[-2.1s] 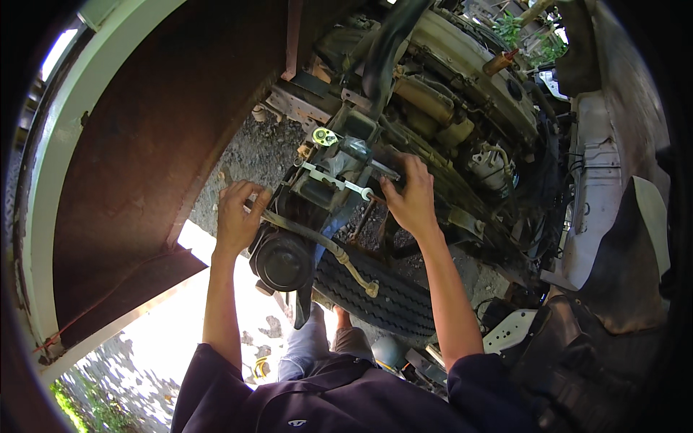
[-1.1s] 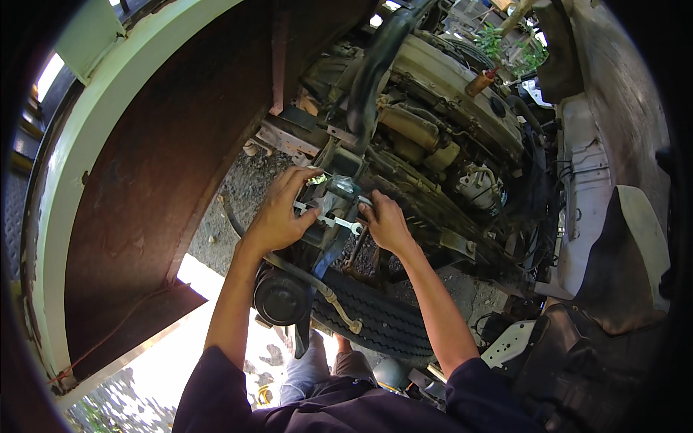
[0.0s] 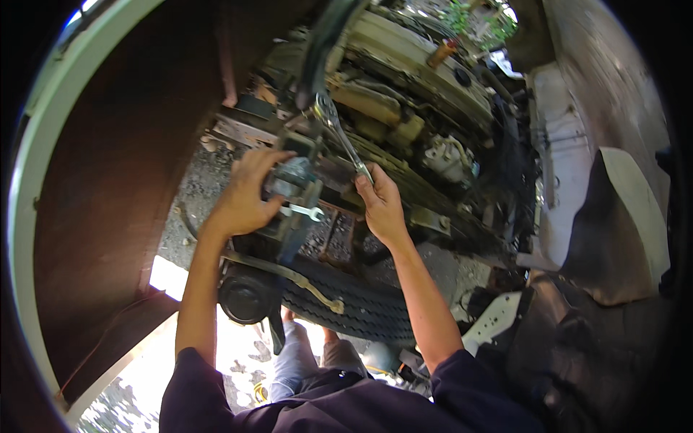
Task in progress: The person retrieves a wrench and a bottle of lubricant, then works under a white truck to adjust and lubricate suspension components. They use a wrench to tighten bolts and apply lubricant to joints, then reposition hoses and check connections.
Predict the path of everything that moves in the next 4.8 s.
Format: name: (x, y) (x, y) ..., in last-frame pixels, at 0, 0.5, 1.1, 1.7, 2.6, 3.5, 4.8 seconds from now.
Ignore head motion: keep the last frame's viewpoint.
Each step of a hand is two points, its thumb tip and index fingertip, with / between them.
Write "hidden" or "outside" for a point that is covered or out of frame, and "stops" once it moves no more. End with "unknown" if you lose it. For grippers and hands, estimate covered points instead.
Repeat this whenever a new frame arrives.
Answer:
chrome ratchet with socket: (348, 146) (410, 235) (454, 270) (487, 248) (458, 276) (380, 309) (378, 315)
left hand: (276, 196)/(291, 152) (330, 284)/(320, 248) (426, 302)/(425, 296) (460, 262)/(456, 260) (443, 264)/(439, 259) (368, 308)/(357, 291) (279, 214)/(282, 195)
right hand: (357, 173)/(358, 181) (411, 237)/(399, 244) (456, 264)/(450, 263) (471, 242)/(476, 236) (452, 280)/(454, 275) (376, 304)/(376, 295) (304, 210)/(308, 204)

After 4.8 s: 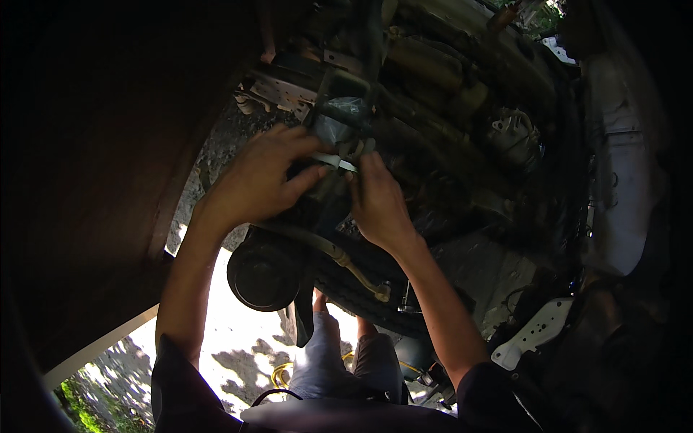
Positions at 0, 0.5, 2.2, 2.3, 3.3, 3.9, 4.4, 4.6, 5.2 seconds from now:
silver combination wrench: (332, 160) (369, 173) (536, 257) (538, 257) (554, 220) (547, 203) hidden hidden hidden
left hand: (319, 174)/(325, 151) (318, 169)/(321, 150) (371, 366)/(365, 340) (366, 363)/(359, 344) (413, 256)/(408, 256) (412, 267)/(405, 263) (413, 265)/(401, 263) stops
right hand: (351, 175)/(357, 168) (394, 189)/(402, 191) (536, 266)/(530, 259) (537, 266)/(531, 258) (549, 223)/(552, 220) (544, 213)/(543, 205) (539, 203)/(538, 197) (538, 203)/(538, 198) (535, 190)/(536, 202)

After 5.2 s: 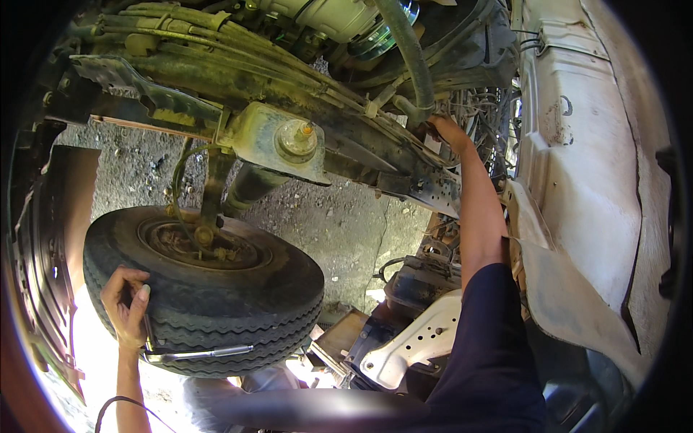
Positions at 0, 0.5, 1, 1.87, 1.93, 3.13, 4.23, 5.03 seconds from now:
right hand: (420, 107)/(423, 126) (418, 117)/(441, 115) (426, 130)/(427, 124) (426, 132)/(427, 123) (427, 132)/(427, 123) (409, 115)/(421, 125) stops

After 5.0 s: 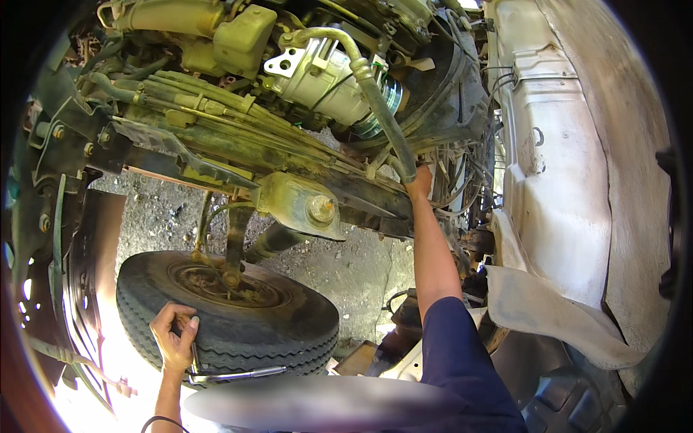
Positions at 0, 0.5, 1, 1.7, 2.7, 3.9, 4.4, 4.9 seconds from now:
left hand: (195, 320)/(190, 316) (193, 320)/(188, 316) (193, 320)/(188, 315) (191, 320)/(186, 317) (191, 319)/(187, 315) (208, 362)/(233, 341) (213, 373)/(235, 355) (211, 373)/(226, 355)
right hand: (402, 166)/(414, 172) (402, 167)/(413, 172) (402, 168)/(414, 171) (401, 168)/(411, 172) (406, 163)/(414, 171) (240, 361)/(248, 364) (251, 364)/(262, 359) (262, 367)/(264, 360)

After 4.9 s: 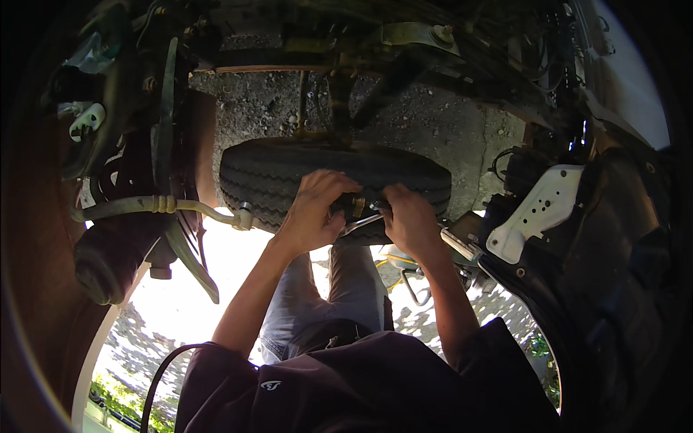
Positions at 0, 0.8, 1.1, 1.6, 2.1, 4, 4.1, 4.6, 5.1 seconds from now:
silver combination wrench: (381, 205) (392, 201) (399, 198) (400, 186) (406, 181) (275, 241) (244, 258) (235, 421) hidden
rubber hose with bent metal end fittings: (121, 206) (121, 206) (121, 206) (121, 206) (124, 204) (82, 368) (68, 368) hidden hidden
left hand: (336, 215)/(356, 189) (339, 215)/(358, 190) (320, 236)/(332, 212) (238, 243)/(231, 221) (196, 201)/(196, 181) (109, 382)/(93, 343) (96, 391)/(83, 356) (118, 427)/(98, 387) (56, 335)/(47, 303)
right hand: (387, 208)/(389, 200) (382, 209)/(387, 193) (385, 206)/(387, 192) (386, 195)/(387, 180) (388, 188)/(390, 175) (209, 238)/(226, 197) (174, 261)/(203, 198) (153, 387)/(147, 288) unknown

